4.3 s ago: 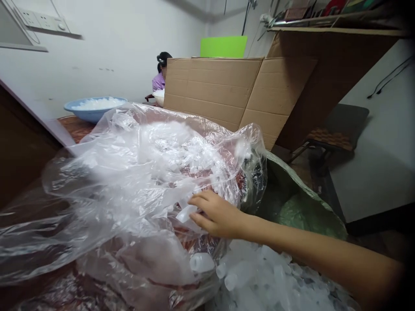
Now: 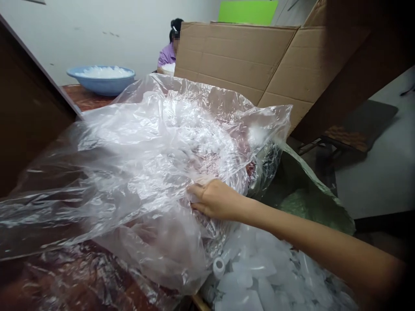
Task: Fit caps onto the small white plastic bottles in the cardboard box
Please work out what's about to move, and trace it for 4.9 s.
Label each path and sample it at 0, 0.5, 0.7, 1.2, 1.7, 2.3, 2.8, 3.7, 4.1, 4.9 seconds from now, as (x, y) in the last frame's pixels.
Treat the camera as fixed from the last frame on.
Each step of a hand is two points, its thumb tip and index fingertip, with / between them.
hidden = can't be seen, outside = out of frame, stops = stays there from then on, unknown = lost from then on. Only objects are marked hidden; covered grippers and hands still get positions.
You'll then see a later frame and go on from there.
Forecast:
large clear plastic bag: (156, 173) (164, 168) (164, 168) (164, 168) (172, 174) (179, 172) (156, 155) (171, 157) (226, 163) (226, 163)
right hand: (196, 204)/(189, 194) (279, 220)/(270, 214) (275, 221)/(274, 220) (295, 238)/(291, 239) (317, 251)/(309, 253) (331, 262)/(326, 257) (327, 256)/(326, 252) (297, 247)/(296, 236) (291, 236)/(287, 228) outside

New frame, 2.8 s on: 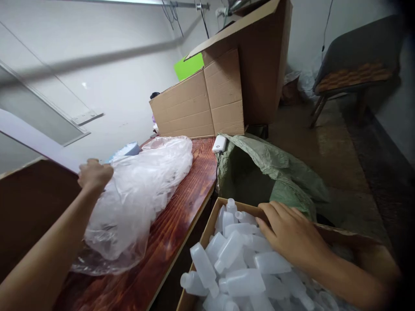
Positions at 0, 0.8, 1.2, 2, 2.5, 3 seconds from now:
large clear plastic bag: (133, 194) (137, 192) (162, 185) stops
small white plastic bottle: hidden hidden hidden (242, 231) (244, 242) (246, 258)
translucent bottle cap: hidden hidden hidden (289, 259) (265, 246) (268, 268)
left hand: (128, 160)/(125, 154) (163, 188)/(156, 193) (241, 263)/(228, 259) (243, 219)/(237, 226) (242, 230)/(246, 251) (239, 239)/(227, 255)
right hand: (261, 218)/(261, 215) (245, 219)/(247, 212) (236, 213)/(239, 208) (291, 268)/(283, 264) (274, 264)/(254, 246) (263, 283)/(255, 256)

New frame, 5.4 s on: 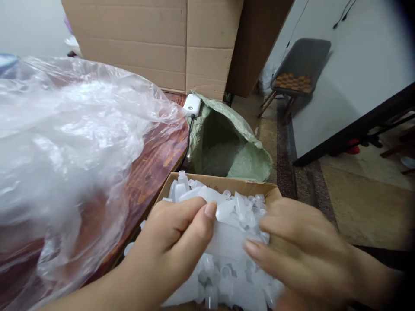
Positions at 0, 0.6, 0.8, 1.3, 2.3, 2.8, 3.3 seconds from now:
small white plastic bottle: (227, 242) (228, 236) (232, 148) hidden hidden hidden hidden
translucent bottle cap: (260, 249) (250, 229) (245, 151) hidden hidden hidden hidden
small white plastic bottle: hidden hidden hidden hidden (229, 236) (236, 268) (235, 244)
translucent bottle cap: hidden hidden hidden hidden (260, 241) (265, 280) (265, 243)
left hand: (216, 207)/(197, 247) (222, 230)/(216, 227) (198, 214)/(199, 198) (175, 236)/(193, 238) (225, 207)/(222, 244) (219, 221)/(212, 259) unknown
right hand: (268, 269)/(242, 220) (241, 207)/(241, 221) (247, 174)/(254, 152) (262, 255)/(258, 256) (261, 253)/(254, 242) (253, 282)/(240, 231) (253, 225)/(255, 223)

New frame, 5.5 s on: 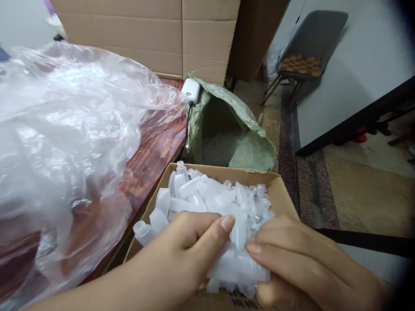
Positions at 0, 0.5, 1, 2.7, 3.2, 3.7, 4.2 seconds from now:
small white plastic bottle: (227, 263) (231, 278) (234, 158) hidden hidden hidden hidden
translucent bottle cap: (258, 268) (258, 289) (264, 166) hidden hidden hidden hidden
left hand: (236, 223)/(216, 263) (240, 227)/(213, 275) (209, 232)/(223, 224) (238, 235)/(209, 269) (239, 244)/(227, 278) (221, 232)/(227, 220) (207, 236)/(215, 232)
right hand: (263, 280)/(249, 261) outside/(246, 240) (248, 195)/(256, 162) unknown

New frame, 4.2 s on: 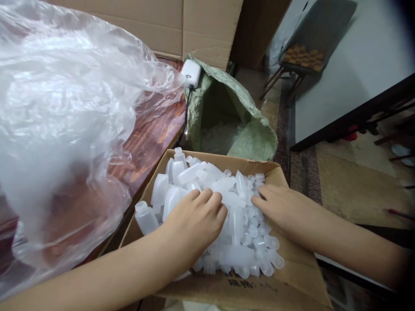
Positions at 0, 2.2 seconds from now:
left hand: (206, 223)/(214, 219) (243, 211)/(225, 243)
right hand: (269, 204)/(263, 211) (273, 281)/(243, 226)

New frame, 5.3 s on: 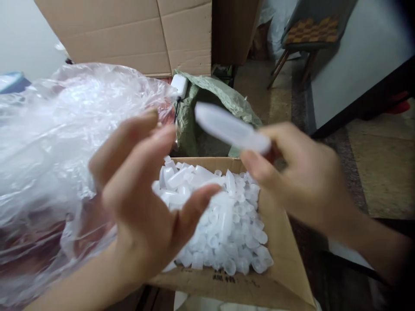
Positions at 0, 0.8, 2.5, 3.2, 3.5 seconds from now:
small white plastic bottle: hidden hidden (222, 238) (219, 229) (219, 126)
translucent bottle cap: hidden hidden (245, 242) (243, 232) (228, 128)
left hand: (210, 193)/(187, 151) (231, 241)/(228, 230) (230, 212)/(217, 248) (225, 197)/(206, 233) (203, 168)/(208, 156)
right hand: (241, 157)/(245, 154) (262, 239)/(257, 236) (247, 258)/(241, 245) (238, 246)/(230, 232) (236, 157)/(234, 129)

